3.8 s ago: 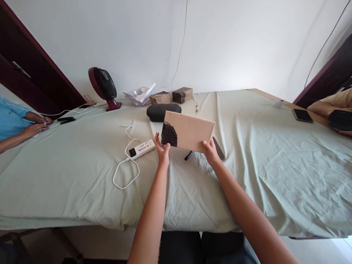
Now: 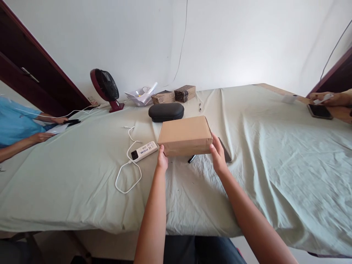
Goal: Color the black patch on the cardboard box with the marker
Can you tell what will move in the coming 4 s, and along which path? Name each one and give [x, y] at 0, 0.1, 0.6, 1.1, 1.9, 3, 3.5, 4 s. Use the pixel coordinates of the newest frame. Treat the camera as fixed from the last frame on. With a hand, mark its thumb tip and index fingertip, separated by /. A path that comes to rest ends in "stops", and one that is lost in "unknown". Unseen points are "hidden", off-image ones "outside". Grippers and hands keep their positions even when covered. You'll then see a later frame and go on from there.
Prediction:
cardboard box with black patch: [185, 136] [187, 136] [187, 144] [189, 138] [182, 141] [191, 140] [187, 146] [174, 139]
left hand: [159, 143]/[166, 139] [158, 144]/[166, 139] [169, 153]/[166, 139] [172, 155]/[164, 137] [154, 140]/[165, 137] [168, 143]/[168, 138] [171, 148]/[174, 143] [169, 150]/[157, 133]
right hand: [209, 144]/[209, 133] [211, 142]/[212, 136] [211, 148]/[213, 131] [212, 146]/[212, 134] [191, 163]/[211, 134] unknown

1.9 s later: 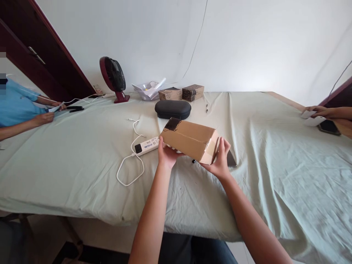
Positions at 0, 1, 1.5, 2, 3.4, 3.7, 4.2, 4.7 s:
cardboard box with black patch: [190, 140] [200, 140] [196, 146] [182, 137] [178, 129] [177, 129] [176, 127] [172, 128]
black marker: [211, 156] [211, 156] [211, 156] [211, 156] [189, 165] [184, 160] [183, 153] [192, 155]
left hand: [162, 135]/[172, 134] [177, 140]/[176, 135] [179, 146]/[181, 141] [176, 147]/[165, 129] [188, 143]/[166, 131] [179, 141]/[165, 134] [180, 140]/[166, 134] [181, 140]/[161, 132]

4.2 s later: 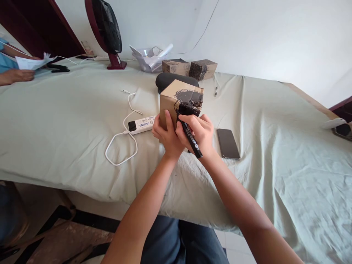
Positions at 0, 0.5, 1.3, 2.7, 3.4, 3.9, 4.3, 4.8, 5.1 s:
cardboard box with black patch: [180, 105] [176, 105] [188, 106] [195, 111] [190, 117] [183, 113] [184, 112] [186, 111] [191, 109]
black marker: [190, 138] [200, 143] [215, 128] [255, 109] [236, 119] [269, 116] [201, 162] [204, 159] [212, 159]
black marker cap: [192, 150] [192, 150] [192, 150] [192, 150] [192, 150] [192, 150] [194, 148] [196, 146] [201, 147]
left hand: [183, 122]/[166, 112] [185, 122]/[161, 109] [193, 131]/[176, 114] [196, 140]/[174, 114] [187, 134]/[164, 108] [179, 127]/[158, 107] unknown
right hand: [180, 122]/[178, 123] [189, 127]/[190, 133] [199, 112]/[198, 113] [234, 95]/[239, 110] [219, 106]/[219, 115] [267, 102]/[245, 98] [196, 158]/[191, 155] [199, 154]/[194, 151] [202, 152]/[206, 149]

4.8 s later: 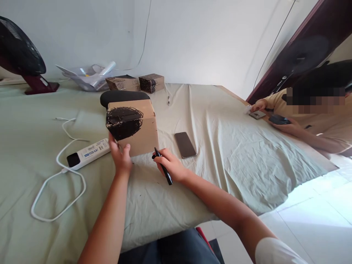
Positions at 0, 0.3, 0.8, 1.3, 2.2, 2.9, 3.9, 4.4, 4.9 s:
black marker: [163, 166] [168, 164] [170, 162] [163, 168] [167, 173] [150, 173] [152, 160] [156, 155] [156, 154]
black marker cap: [155, 156] [157, 156] [153, 150] [146, 148] [157, 156] [148, 157] [140, 155] [151, 152] [152, 148]
left hand: [129, 145]/[116, 132] [151, 157]/[151, 152] [149, 146]/[149, 146] [143, 142]/[142, 144] [156, 148]/[153, 157] [151, 146]/[145, 150] [144, 144]/[136, 159] [147, 147]/[142, 158] [157, 152]/[152, 158]
right hand: [158, 164]/[152, 162] [159, 161]/[159, 158] [160, 160]/[161, 155] [155, 166]/[151, 162] [156, 168]/[150, 166] [157, 160]/[155, 154] [156, 162]/[155, 161] [158, 158]/[157, 158] [156, 159]/[156, 157]

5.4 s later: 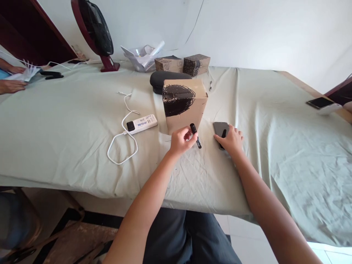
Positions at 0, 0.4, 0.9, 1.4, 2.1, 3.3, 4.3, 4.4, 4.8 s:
cardboard box with black patch: [185, 105] [185, 105] [185, 105] [185, 105] [185, 105] [183, 110] [178, 107] stops
black marker: [196, 137] [197, 139] [196, 137] [196, 137] [195, 136] [213, 110] [207, 113] [204, 117] [201, 125]
black marker cap: [193, 128] [195, 130] [194, 129] [194, 129] [190, 126] [217, 94] [203, 106] [200, 112] [198, 123]
left hand: [197, 133]/[191, 138] [199, 135]/[193, 139] [197, 134]/[192, 138] [197, 133]/[192, 137] [195, 130]/[190, 136] [174, 121]/[169, 108] [171, 120]/[162, 107] stops
right hand: [216, 135]/[230, 126] [217, 134]/[230, 126] [231, 132]/[226, 130] [217, 136]/[229, 126] [206, 135]/[209, 125] [210, 101]/[210, 104] [203, 112]/[203, 119] [200, 118]/[202, 123] [194, 125]/[195, 129]

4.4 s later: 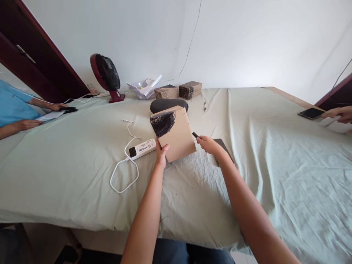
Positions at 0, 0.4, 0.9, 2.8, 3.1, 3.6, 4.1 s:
cardboard box with black patch: [173, 133] [173, 134] [171, 134] [185, 128] [178, 130] [172, 131] [168, 130]
black marker: [200, 139] [199, 145] [205, 146] [221, 125] [214, 129] [223, 122] [219, 140]
black marker cap: [195, 135] [195, 143] [195, 148] stops
left hand: [169, 144]/[161, 133] [168, 145]/[161, 133] [166, 145]/[158, 134] [162, 145]/[167, 133] [166, 145]/[171, 140] [161, 144]/[166, 140] [158, 144]/[163, 140]
right hand: [196, 139]/[198, 144] [192, 146]/[193, 150] [204, 149]/[199, 141] [209, 123]/[206, 120] [200, 128]/[202, 125] [212, 126]/[206, 126] [215, 149]/[221, 146]

